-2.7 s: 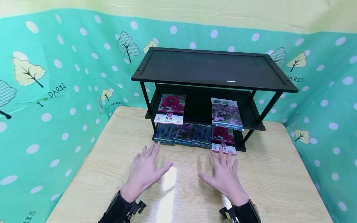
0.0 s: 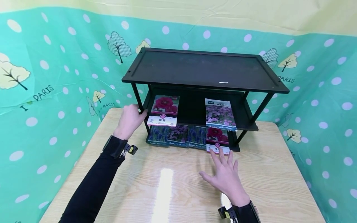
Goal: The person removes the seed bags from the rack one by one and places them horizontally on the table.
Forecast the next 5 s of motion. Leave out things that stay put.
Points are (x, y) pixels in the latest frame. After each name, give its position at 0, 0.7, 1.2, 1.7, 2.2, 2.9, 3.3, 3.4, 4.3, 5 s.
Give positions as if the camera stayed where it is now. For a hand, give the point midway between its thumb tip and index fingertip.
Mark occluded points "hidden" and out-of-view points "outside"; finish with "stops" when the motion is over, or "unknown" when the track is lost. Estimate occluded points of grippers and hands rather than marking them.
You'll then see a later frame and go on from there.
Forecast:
right hand: (207, 163) (213, 160) (228, 152) (236, 129) (237, 125) (235, 128) (234, 127) (235, 127) (234, 126) (239, 128)

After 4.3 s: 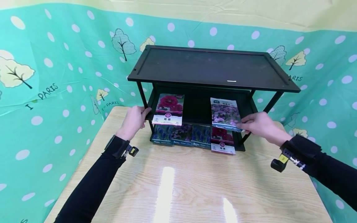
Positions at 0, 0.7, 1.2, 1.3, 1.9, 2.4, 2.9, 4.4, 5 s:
purple flower seed bag: (225, 114) (227, 120) (246, 125) (249, 127) (270, 145) (284, 151) (296, 156) hidden (271, 176)
right hand: (241, 125) (246, 127) (269, 134) (273, 136) (299, 156) (312, 164) (325, 170) unknown

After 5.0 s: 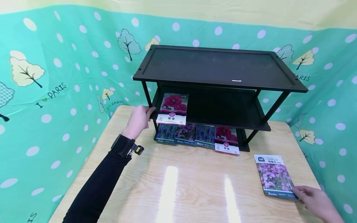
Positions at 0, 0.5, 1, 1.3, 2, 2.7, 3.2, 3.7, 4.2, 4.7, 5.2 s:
right hand: (298, 194) (297, 188) (291, 161) (279, 158) (254, 168) (242, 147) (225, 137) (209, 136) (190, 133) (179, 130) (181, 122)

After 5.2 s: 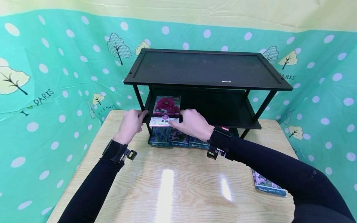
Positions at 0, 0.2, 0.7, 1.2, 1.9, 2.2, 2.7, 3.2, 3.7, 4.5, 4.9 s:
red flower seed bag: (166, 111) (166, 111) (164, 110) (171, 112) (210, 118) (224, 121) (252, 141) (267, 156) (257, 167) (250, 170) (244, 167)
right hand: (174, 124) (175, 127) (176, 122) (187, 118) (230, 125) (247, 131) (282, 153) (297, 171) (281, 183) (270, 186) (261, 184)

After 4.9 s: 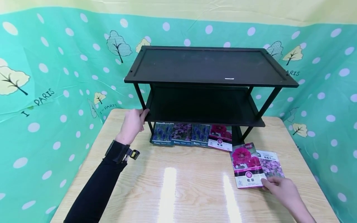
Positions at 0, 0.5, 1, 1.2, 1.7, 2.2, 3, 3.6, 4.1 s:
right hand: (266, 183) (264, 184) (264, 175) (265, 169) (256, 159) (252, 152) (245, 145) (234, 149) (234, 151)

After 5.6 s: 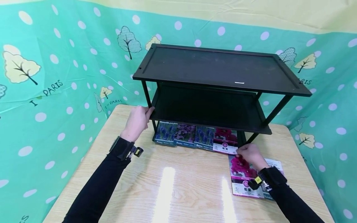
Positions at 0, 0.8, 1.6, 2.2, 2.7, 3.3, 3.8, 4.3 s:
red flower seed bag: (225, 138) (229, 138) (230, 153) (226, 167) (222, 171) (218, 171) stops
right hand: (240, 154) (246, 151) (249, 167) (247, 183) (241, 190) (234, 191) (232, 188) (233, 182)

